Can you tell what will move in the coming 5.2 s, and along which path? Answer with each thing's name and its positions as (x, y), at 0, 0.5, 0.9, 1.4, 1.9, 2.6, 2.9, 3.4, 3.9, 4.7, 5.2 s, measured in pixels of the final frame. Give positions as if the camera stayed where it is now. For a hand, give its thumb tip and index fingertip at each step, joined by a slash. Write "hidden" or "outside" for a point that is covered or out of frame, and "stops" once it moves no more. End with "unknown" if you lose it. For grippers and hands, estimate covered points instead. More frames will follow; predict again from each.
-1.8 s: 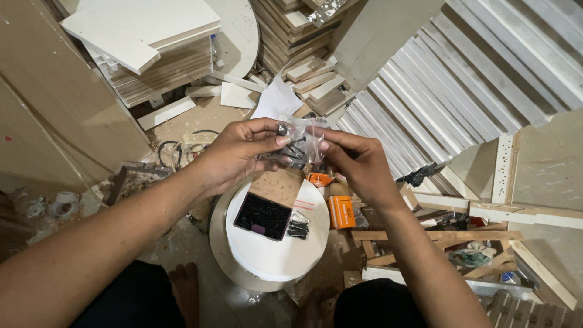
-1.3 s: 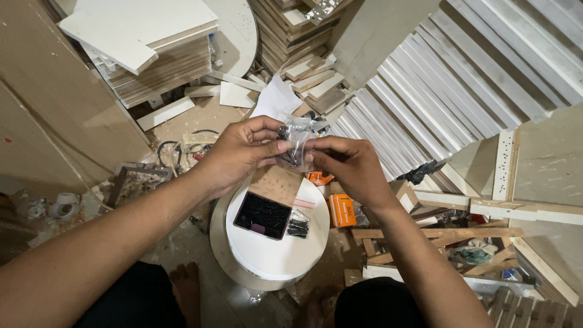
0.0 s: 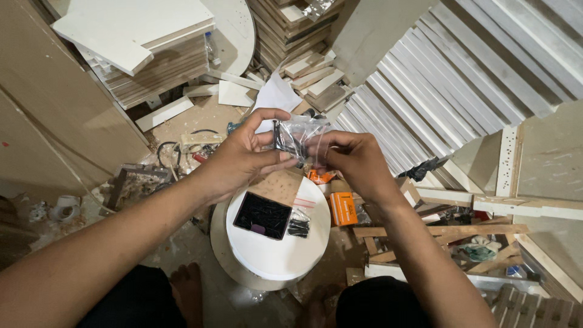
left hand: (286, 158)/(288, 119) (281, 140)/(275, 123) (279, 130)/(276, 124) (281, 136)/(291, 117) (286, 141)/(293, 118) (282, 137)/(286, 113) (287, 136)/(284, 119) (291, 143)/(291, 120) (287, 136)/(291, 130) (283, 127)/(298, 123) (307, 159)/(307, 116)
right hand: (314, 153)/(308, 142) (298, 159)/(297, 137) (304, 146)/(305, 135) (311, 144)/(313, 137) (306, 149)/(312, 145) (307, 154)/(307, 138) (312, 159)/(310, 148) (316, 160)/(309, 156) (313, 169)/(310, 151) (324, 147)/(324, 144) (337, 134)/(335, 126)

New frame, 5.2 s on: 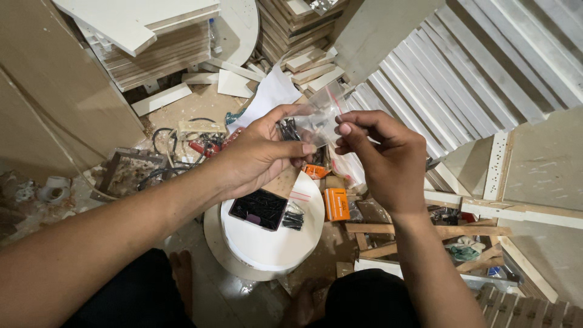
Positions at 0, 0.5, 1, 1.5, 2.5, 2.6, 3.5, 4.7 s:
clear zip bag of black screws: (312, 123) (314, 119) (319, 112) (317, 113) (314, 117) (313, 116) (309, 137) (309, 139)
left hand: (313, 149)/(314, 107) (316, 146)/(310, 107) (305, 131)/(307, 98) (301, 123)/(301, 102) (302, 124)/(307, 102) (301, 120)/(306, 113) (304, 125)/(307, 124) (303, 131)/(305, 129)
right hand: (344, 127)/(342, 119) (343, 127)/(344, 118) (350, 125)/(349, 115) (339, 133)/(341, 132) (346, 122)/(349, 121) (346, 123)/(348, 118) (332, 134)/(337, 114) (317, 132)/(317, 129)

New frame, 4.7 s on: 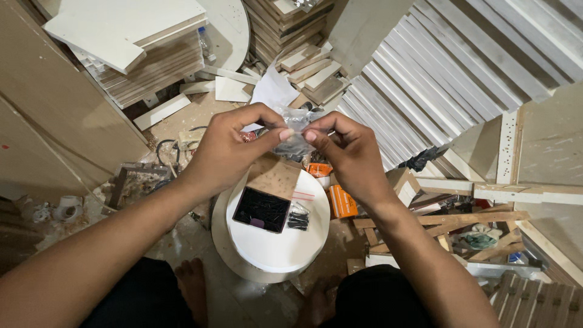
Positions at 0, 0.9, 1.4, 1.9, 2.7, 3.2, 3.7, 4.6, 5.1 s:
clear zip bag of black screws: (295, 139) (291, 148) (292, 154) (319, 206) (299, 216) stops
small clear zip bag: hidden hidden hidden hidden hidden (338, 165) (347, 160) (297, 139) (294, 156)
left hand: (287, 132)/(288, 130) (281, 134)/(281, 133) (276, 137)/(276, 140) (252, 205)/(253, 199) (253, 196)/(253, 189) (263, 177)/(267, 172) (271, 171)/(275, 165) (285, 124)/(283, 130) (304, 144)/(294, 153)
right hand: (302, 132)/(302, 128) (302, 142)/(302, 136) (295, 161)/(299, 135) (319, 211)/(314, 215) (352, 161)/(350, 161) (344, 169)/(347, 170) (345, 150)/(350, 152) (318, 128)/(325, 126) (290, 158)/(293, 156)

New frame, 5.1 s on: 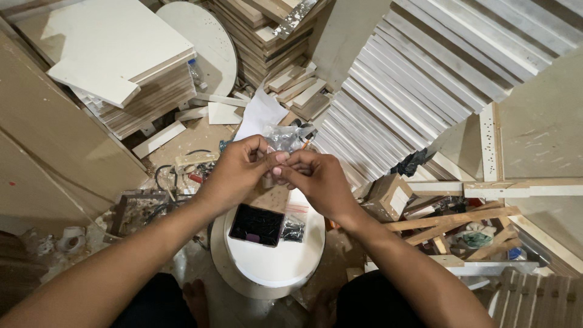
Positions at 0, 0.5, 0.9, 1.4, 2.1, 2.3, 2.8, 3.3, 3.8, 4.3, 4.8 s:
small clear zip bag: (278, 169) (271, 169) (268, 165) (270, 161) (259, 179) (255, 180) hidden hidden hidden (248, 167) (240, 158)
left hand: (285, 158)/(277, 167) (269, 159)/(264, 162) (261, 162)/(256, 169) (266, 162)/(258, 167) (252, 178)/(263, 177) (249, 185)/(258, 186) (270, 202)/(283, 164) (275, 193)/(275, 181) (274, 198)/(286, 173) (256, 185)/(257, 173) (255, 179)/(254, 157)
right hand: (274, 172)/(277, 169) (280, 165)/(272, 175) (274, 166)/(282, 175) (279, 170)/(276, 154) (256, 204)/(265, 206) (262, 204)/(267, 207) (269, 195)/(258, 196) (249, 213)/(264, 205) (248, 227)/(275, 214) (275, 164)/(271, 160) (257, 230)/(251, 210)

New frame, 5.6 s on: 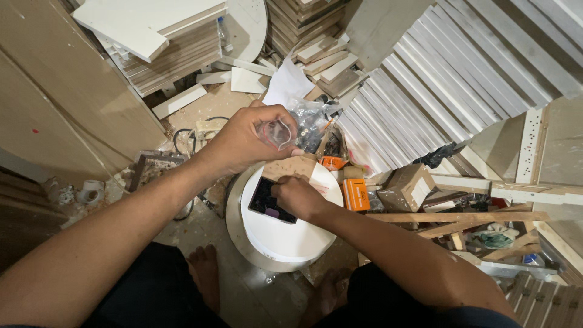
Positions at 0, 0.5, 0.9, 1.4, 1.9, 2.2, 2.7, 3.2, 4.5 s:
small clear zip bag: (272, 133) (268, 129) (267, 134) (269, 134) (268, 133) (264, 130) (264, 132) (279, 139) (294, 142)
pinch of black screws: hidden hidden hidden hidden (288, 196) (286, 191) (303, 144) (311, 131) (302, 126)
left hand: (299, 155)/(298, 136) (285, 148)/(283, 132) (284, 150)/(281, 138) (285, 150)/(283, 139) (284, 150)/(282, 138) (280, 147)/(279, 135) (276, 149)/(276, 135) (293, 159)/(294, 143) (313, 161)/(313, 141)
right hand: (277, 197)/(275, 197) (280, 193)/(273, 187) (287, 196)/(284, 189) (285, 202)/(282, 195) (287, 200)/(287, 195) (286, 195)/(286, 192) (307, 140)/(304, 142) (313, 136)/(316, 131) (314, 124)/(315, 111)

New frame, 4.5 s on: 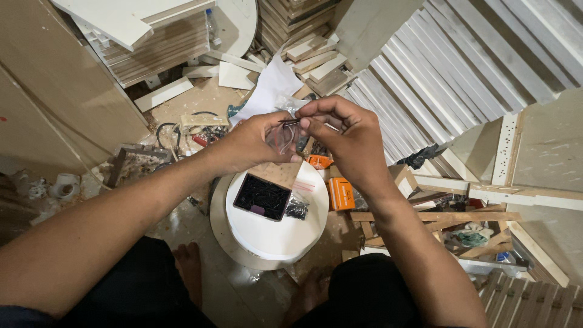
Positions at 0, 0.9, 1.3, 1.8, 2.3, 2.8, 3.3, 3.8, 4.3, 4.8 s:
small clear zip bag: (281, 138) (283, 139) (270, 125) (259, 120) (258, 125) (279, 138) (262, 124) (251, 120) stops
pinch of black screws: (290, 121) (286, 138) hidden hidden hidden hidden hidden hidden hidden hidden
left hand: (300, 158)/(300, 137) (299, 162)/(301, 137) (282, 139)/(286, 115) (278, 143)/(278, 119) (279, 145)/(280, 122) (294, 159)/(297, 136) (285, 146)/(278, 120) (275, 145)/(269, 122) (275, 142)/(269, 122) (268, 147)/(267, 124)
right hand: (301, 120)/(303, 107) (294, 126)/(302, 108) (285, 178)/(280, 174) (268, 192)/(267, 186) (272, 188)/(275, 184) (288, 135)/(292, 119) (266, 196)/(263, 187) (265, 195)/(263, 194) (263, 202)/(259, 194) (281, 149)/(277, 134)

